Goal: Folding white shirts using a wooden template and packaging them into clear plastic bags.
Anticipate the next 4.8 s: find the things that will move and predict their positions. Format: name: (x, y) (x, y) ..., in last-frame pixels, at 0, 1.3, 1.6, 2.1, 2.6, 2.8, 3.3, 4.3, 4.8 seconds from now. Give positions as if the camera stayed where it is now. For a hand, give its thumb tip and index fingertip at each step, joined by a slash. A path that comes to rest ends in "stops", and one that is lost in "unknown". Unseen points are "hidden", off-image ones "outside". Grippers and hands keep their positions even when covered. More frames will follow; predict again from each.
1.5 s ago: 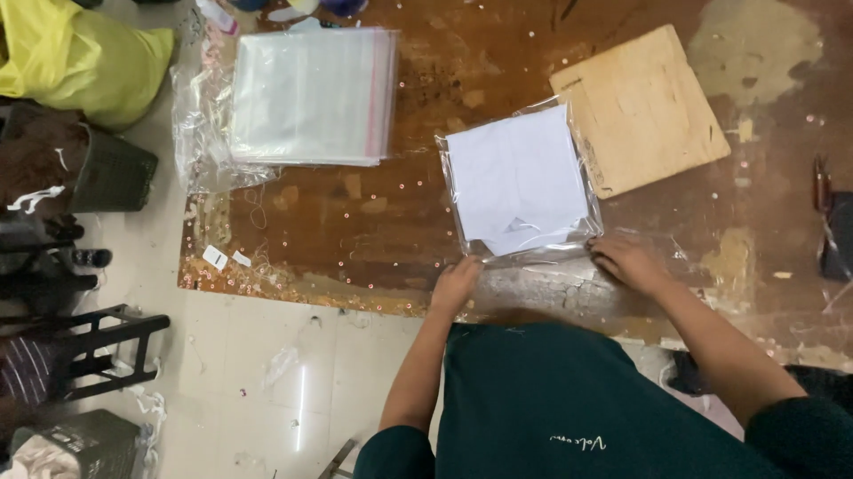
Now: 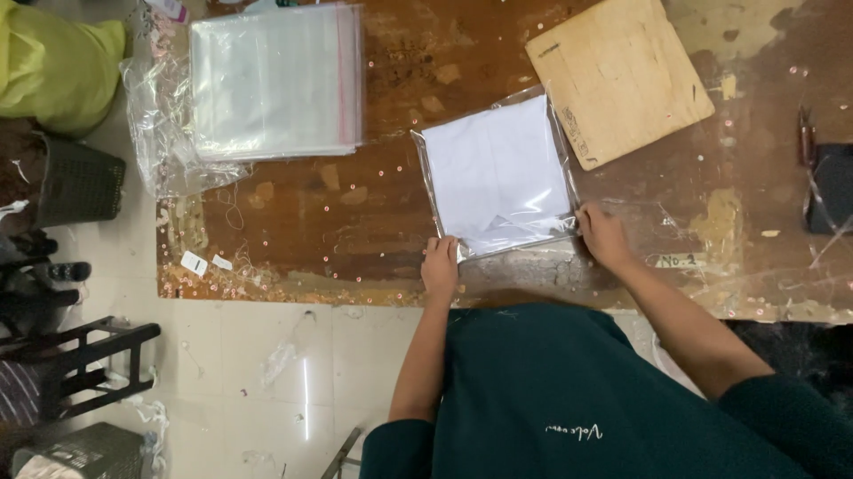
folded white shirt in clear bag: (497, 177) (455, 205) hidden hidden hidden hidden hidden hidden hidden
white short-sleeved shirt: hidden hidden hidden hidden outside outside outside outside (568, 365)
left hand: (454, 242)/(453, 244) (492, 285)/(497, 273) (440, 290)/(449, 278) (437, 342)/(437, 329) outside outside outside outside (485, 447)/(481, 450)
right hand: (577, 212)/(581, 214) (486, 166)/(491, 166) outside (442, 310)/(442, 296) (442, 461)/(430, 460) outside outside (393, 428)/(381, 426) (670, 356)/(670, 360)

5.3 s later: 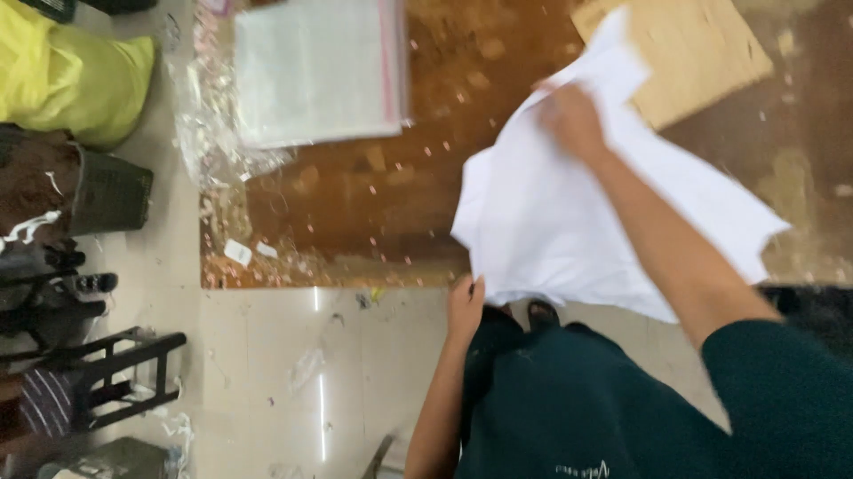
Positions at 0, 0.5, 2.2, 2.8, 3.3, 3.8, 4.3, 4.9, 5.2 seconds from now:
wooden folding board: (682, 47) (682, 47) outside (482, 192) (472, 186) (473, 183) (472, 184) (465, 176) (469, 174)
white short-sleeved shirt: (586, 213) (548, 196) (559, 178) (585, 165) (585, 165) (585, 165) (583, 154) (562, 165) (562, 154)
left hand: (480, 281)/(474, 289) (462, 193)/(452, 171) (487, 245)/(471, 224) (428, 222)/(408, 205) (488, 181)/(473, 154) (503, 177)/(485, 147) (503, 188)/(484, 154) (498, 177)/(480, 145) (498, 183)/(481, 146)
right hand: (547, 117)/(543, 97) (575, 213)/(595, 191) outside (533, 129)/(541, 135) (470, 120)/(475, 107) (466, 47)/(465, 56) (470, 119)/(467, 112) (459, 102)/(463, 106) (457, 69)/(458, 70)

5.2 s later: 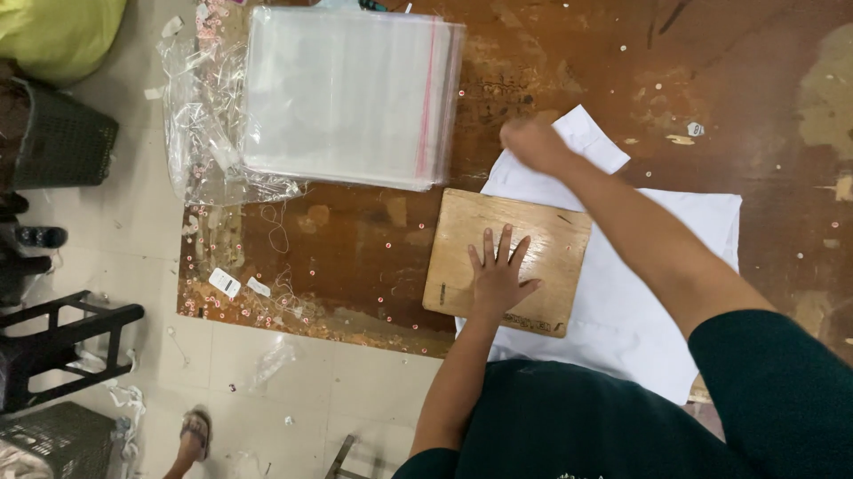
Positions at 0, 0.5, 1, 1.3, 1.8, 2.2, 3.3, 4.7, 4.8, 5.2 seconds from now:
wooden folding board: (507, 263) (507, 264) (504, 261) (502, 258) (502, 257) (498, 242) stops
white short-sleeved shirt: (616, 282) (616, 282) (616, 287) (609, 287) (609, 289) (614, 279) (628, 267) (604, 269) (607, 271) (588, 274)
left hand: (538, 284)/(526, 238) (545, 286)/(527, 240) (548, 296)/(531, 251) (457, 300)/(452, 279) (485, 312)/(482, 284) (454, 367)/(454, 377) (533, 315)/(531, 291) (557, 157)/(544, 149) (547, 188)/(540, 183) (506, 262)/(514, 258)
right hand: (512, 142)/(514, 144) (634, 86)/(658, 44) (685, 347)/(689, 337) (630, 372)/(644, 355) (630, 381)/(643, 360) (683, 405)/(692, 406) (692, 369)/(705, 356) (697, 222)/(702, 213) (708, 241)/(713, 236) (682, 281)/(689, 268)

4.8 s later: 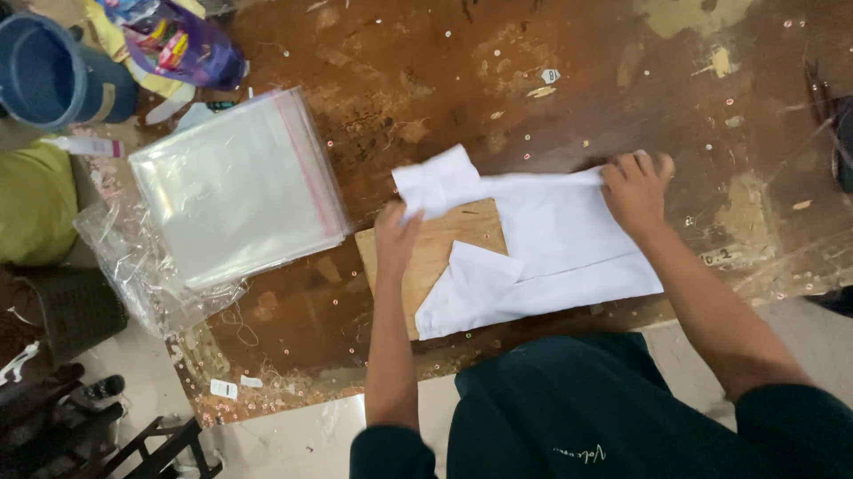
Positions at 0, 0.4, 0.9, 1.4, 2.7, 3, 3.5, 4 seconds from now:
wooden folding board: (429, 259) (429, 259) (429, 259) (429, 259) (392, 283) (398, 267) (533, 297) (533, 286)
white short-sleeved shirt: (540, 246) (528, 253) (531, 260) (528, 256) (462, 270) (468, 269) (460, 268) (457, 255)
left hand: (424, 215)/(418, 211) (429, 288)/(432, 283) (502, 322)/(492, 293) (586, 319)/(587, 288) (419, 360)/(417, 356) (409, 353)/(408, 353) (464, 387)/(464, 381) (471, 362)/(454, 357)
right hand: (610, 186)/(610, 180) (602, 234)/(601, 220) (531, 282)/(516, 256) (647, 215)/(662, 186) (411, 250)/(390, 231) (430, 256)/(432, 230) (501, 252)/(489, 252) (518, 243)/(517, 226)

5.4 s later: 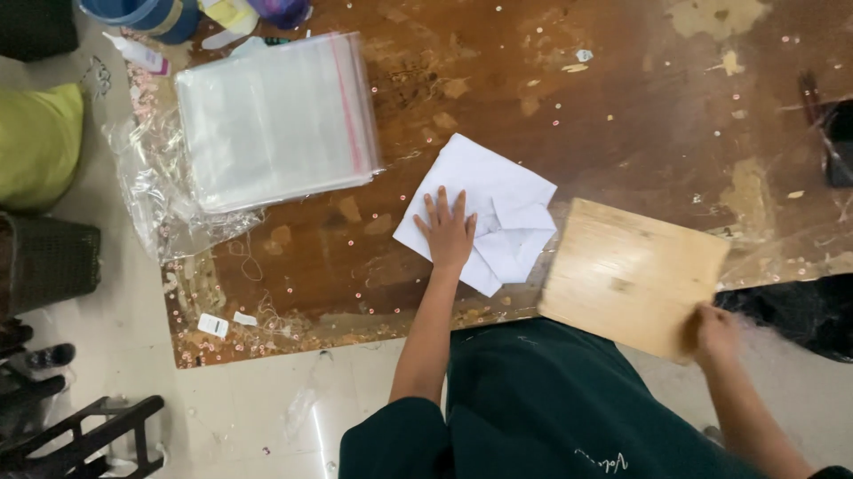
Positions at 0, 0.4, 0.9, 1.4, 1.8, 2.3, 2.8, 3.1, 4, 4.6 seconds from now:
wooden folding board: (633, 279) (649, 148) (643, 120) stops
white short-sleeved shirt: (477, 213) (478, 212) (475, 217) (515, 197) (512, 211) (506, 199) (558, 207) (628, 229) (590, 276) (506, 193)
clear plastic bag: hidden hidden hidden hidden (262, 112) (259, 104) (382, 151) (479, 209) (526, 193) (524, 202)
left hand: (476, 217)/(464, 194) (509, 253)/(496, 229) (494, 263)/(467, 276) (523, 249)/(504, 224) (385, 165)/(378, 163) (316, 134)/(317, 131) (454, 238)/(449, 239) (522, 292)/(511, 282) (563, 236)/(578, 234) (626, 303)/(638, 281)
right hand: (699, 302)/(696, 314) (673, 213)/(675, 204) (509, 193)/(514, 179) (509, 212)/(522, 203) (503, 205)/(525, 208) (502, 194)/(518, 192) (556, 211)/(572, 211) (627, 233)/(638, 238) (608, 292)/(596, 279) (512, 241)/(526, 213)

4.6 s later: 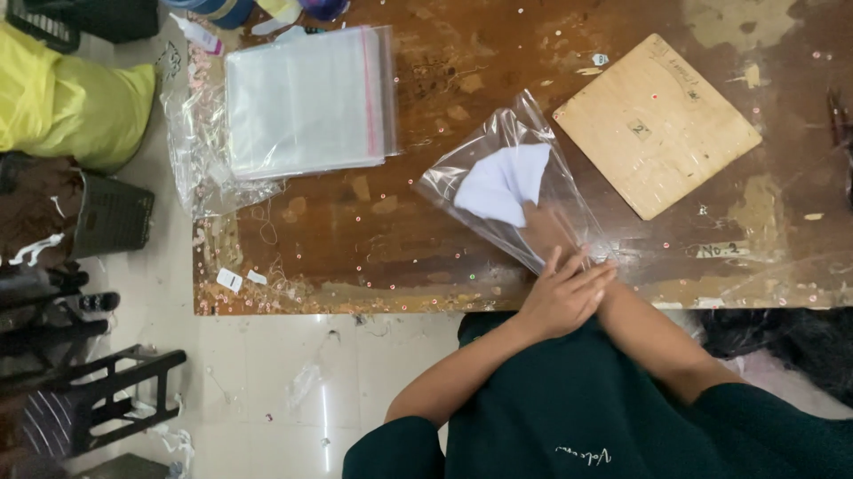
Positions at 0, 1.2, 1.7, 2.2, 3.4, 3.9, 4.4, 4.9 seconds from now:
white short-sleeved shirt: (507, 184) (529, 157) (525, 171) (509, 160) (506, 166) (517, 170) (504, 168) (505, 174)
clear plastic bag: (513, 186) (534, 171) (530, 184) (519, 179) (513, 183) (526, 174) (509, 185) (505, 176)
left hand: (602, 292)/(616, 271) (568, 192)/(546, 155) (516, 257)/(487, 230) (493, 271)/(491, 265) (482, 266)/(486, 265) (517, 255)/(517, 263) (443, 258)/(441, 245) (465, 268)/(459, 261)
right hand: (508, 230)/(525, 205) (535, 238)/(520, 226) (581, 235)/(584, 224) (527, 272)/(521, 255) (491, 284)/(494, 281) (535, 291)/(538, 288) (832, 274)/(833, 267) (575, 278)/(562, 234)

